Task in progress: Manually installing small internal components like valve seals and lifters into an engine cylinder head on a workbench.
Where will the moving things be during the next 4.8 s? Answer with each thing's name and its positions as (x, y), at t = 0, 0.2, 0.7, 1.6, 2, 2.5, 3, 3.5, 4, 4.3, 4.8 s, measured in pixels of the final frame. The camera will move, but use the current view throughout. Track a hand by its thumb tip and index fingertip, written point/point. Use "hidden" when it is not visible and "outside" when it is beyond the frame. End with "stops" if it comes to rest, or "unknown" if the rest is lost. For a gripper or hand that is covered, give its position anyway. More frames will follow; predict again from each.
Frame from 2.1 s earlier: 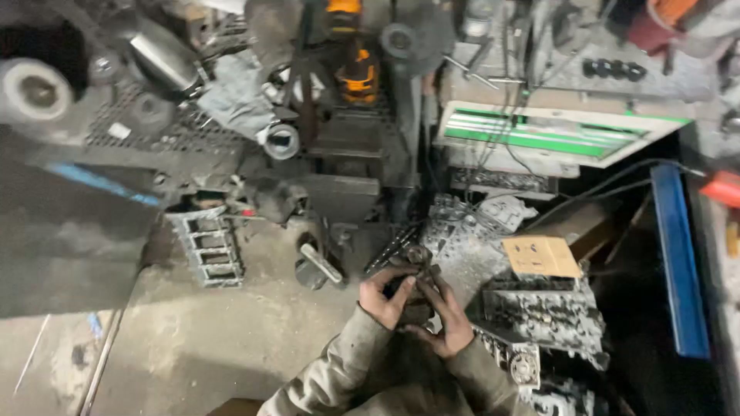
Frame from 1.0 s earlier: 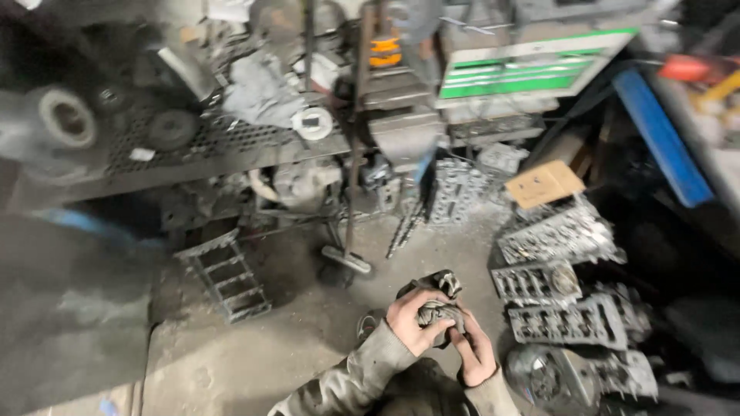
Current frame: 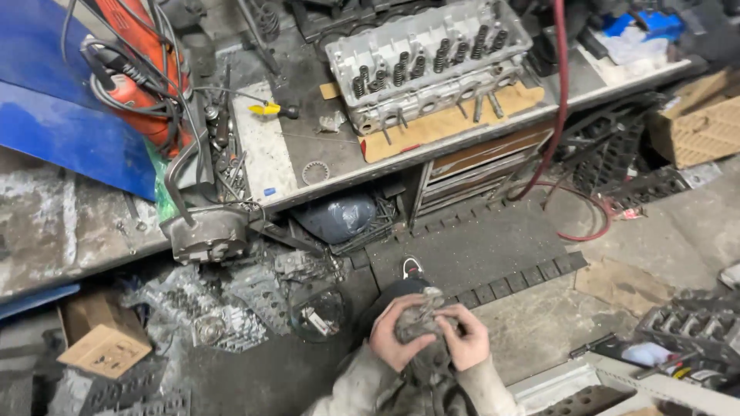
dark greasy rag: (419, 321) (433, 321) (483, 305) (686, 223) (683, 213) (693, 182) (705, 184) (705, 184) hidden hidden hidden
stained grey cloth: hidden (702, 77) (702, 77) (702, 77) (702, 77) (739, 91) (651, 199) (591, 230) (645, 179) (626, 206) (650, 215)
cordless impact wrench: hidden hidden hidden (553, 159) (553, 159) (553, 159) (553, 159) (579, 148) outside outside outside
left hand: (433, 335)/(421, 302) (447, 323)/(437, 313) (522, 333)/(490, 263) (676, 231)/(646, 206) (724, 226)/(685, 211) outside (706, 213)/(686, 193) (613, 233)/(596, 237) (680, 184)/(653, 175) (650, 245)/(627, 206) (680, 226)/(663, 219)
right hand: (439, 321)/(438, 315) (455, 319)/(459, 328) (505, 299)/(493, 296) (689, 257)/(717, 211) (673, 217)/(663, 208) (706, 200)/(694, 182) (688, 207)/(706, 160) (654, 154)/(646, 140) outside outside outside

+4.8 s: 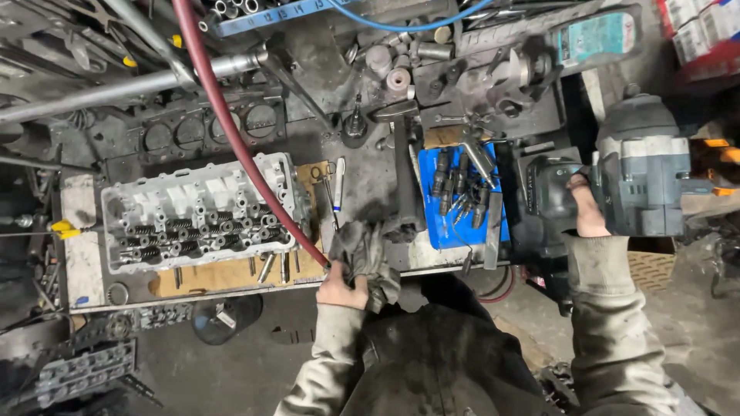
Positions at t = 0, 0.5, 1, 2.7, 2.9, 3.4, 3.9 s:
stained grey cloth: (364, 257) (404, 272) (383, 258) hidden hidden hidden hidden
cordless impact wrench: (636, 173) (633, 168) (623, 163) (623, 163) (623, 163) hidden hidden
left hand: (360, 273)/(347, 270) (396, 294)/(387, 273) (373, 287)/(369, 268) unknown
right hand: (574, 177)/(579, 173) (581, 178)/(598, 159) (384, 287)/(403, 229) unknown

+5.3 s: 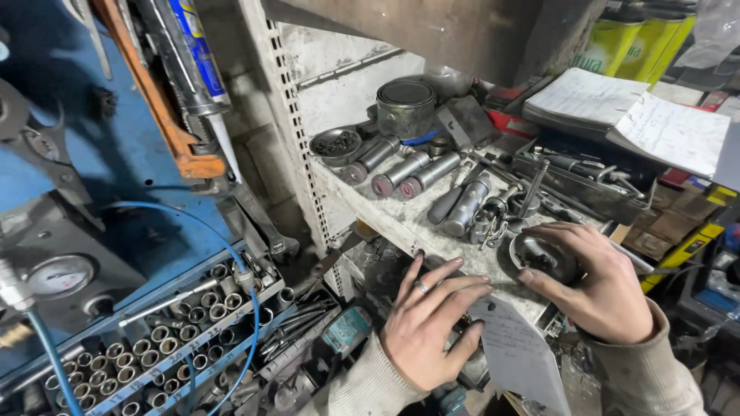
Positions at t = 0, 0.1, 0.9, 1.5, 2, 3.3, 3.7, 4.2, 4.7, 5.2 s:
small hinged parts box: (466, 122) (466, 122) (455, 107) (453, 141) (477, 117) (431, 144) (422, 140) (420, 152) (424, 142) (409, 151)
left hand: (475, 328)/(482, 291) (476, 333)/(480, 288) (484, 331)/(486, 279) (483, 333)/(485, 282) (480, 334)/(482, 285) (439, 153)/(403, 138) (437, 155)/(401, 130) (427, 164)/(390, 140) (435, 158)/(399, 134) (423, 157)/(388, 153)
right hand: (525, 277)/(538, 232) (536, 256)/(546, 217) (455, 149)/(460, 130) (492, 156)/(476, 138) (515, 140)/(506, 119) (459, 160)/(464, 160) (492, 132)/(467, 129) (467, 126)/(467, 123) (456, 157)/(441, 136) (474, 168)/(454, 164)

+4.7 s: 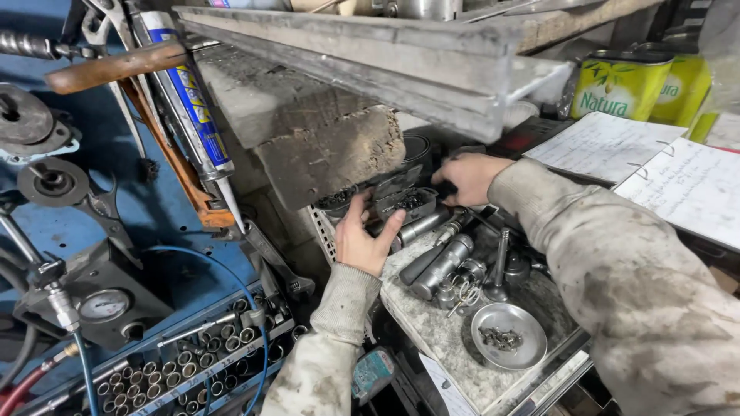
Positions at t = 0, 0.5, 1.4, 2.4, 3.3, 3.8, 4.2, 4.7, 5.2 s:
small hinged parts box: (399, 196) (388, 204) (380, 218) outside outside outside outside outside outside
left hand: (404, 214)/(376, 190) (394, 212)/(371, 206) (380, 244)/(346, 208) outside outside outside outside outside outside
right hand: (448, 204)/(434, 183) (456, 219)/(439, 214) (501, 160)/(486, 146) outside outside outside outside outside outside

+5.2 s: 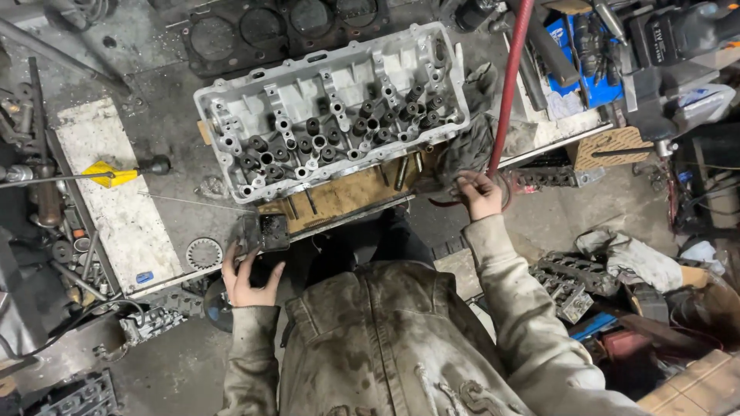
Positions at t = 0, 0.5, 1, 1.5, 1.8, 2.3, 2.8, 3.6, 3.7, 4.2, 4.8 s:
stained grey cloth: (462, 159) (503, 159) (557, 146) (683, 120) (576, 163) (290, 252) (93, 179) (10, 128) stops
small hinged parts box: (264, 232) (244, 195) (244, 195) (244, 195) (244, 195) (244, 195) (224, 182) (201, 166) (191, 160) (159, 140) (162, 103)
left hand: (282, 266)/(258, 248) (432, 223)/(425, 205) (601, 164)/(608, 146) (638, 133)/(609, 115) (477, 162)/(456, 160) (280, 238)/(277, 241) (158, 188)/(118, 198) (198, 169)/(188, 161) (185, 167)/(177, 158) (109, 128)/(120, 127) (118, 105)/(112, 117)
right hand: (464, 181)/(461, 177) (516, 169)/(513, 164) (555, 101)/(557, 90) (617, 111)/(585, 109) (543, 113)/(482, 107) (336, 189)/(330, 180) (210, 168)/(213, 132) (233, 196)/(233, 166) (233, 189)/(232, 172) (174, 147)/(170, 121) (156, 71)/(177, 79)

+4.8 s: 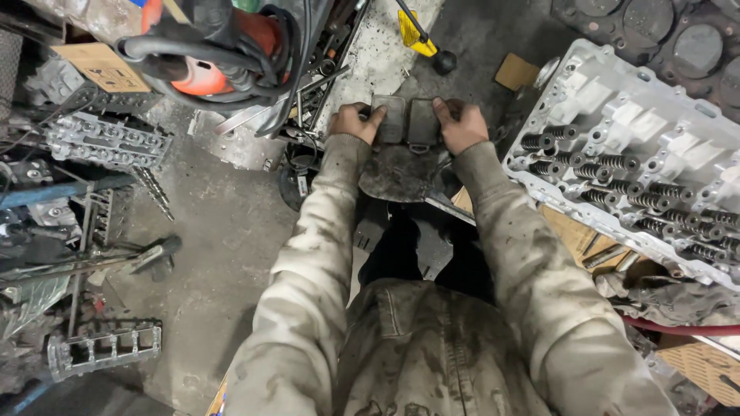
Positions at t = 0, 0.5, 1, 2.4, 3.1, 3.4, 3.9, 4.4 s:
small hinged parts box: (409, 121) (407, 126) (422, 148) (433, 169) (452, 58) stops
left hand: (385, 108)/(365, 107) (382, 120)/(384, 120) (392, 168)/(392, 152) (403, 187)/(377, 138) (382, 136)/(365, 116) (362, 151)/(353, 137) (395, 111)/(390, 91) (394, 120)/(388, 107)
right hand: (434, 102)/(437, 112) (430, 106)/(436, 106) (446, 163)/(458, 153) (474, 194)/(481, 176) (431, 196)/(437, 176) (435, 161)/(448, 131) (439, 163)/(444, 139) (444, 145)/(447, 125)

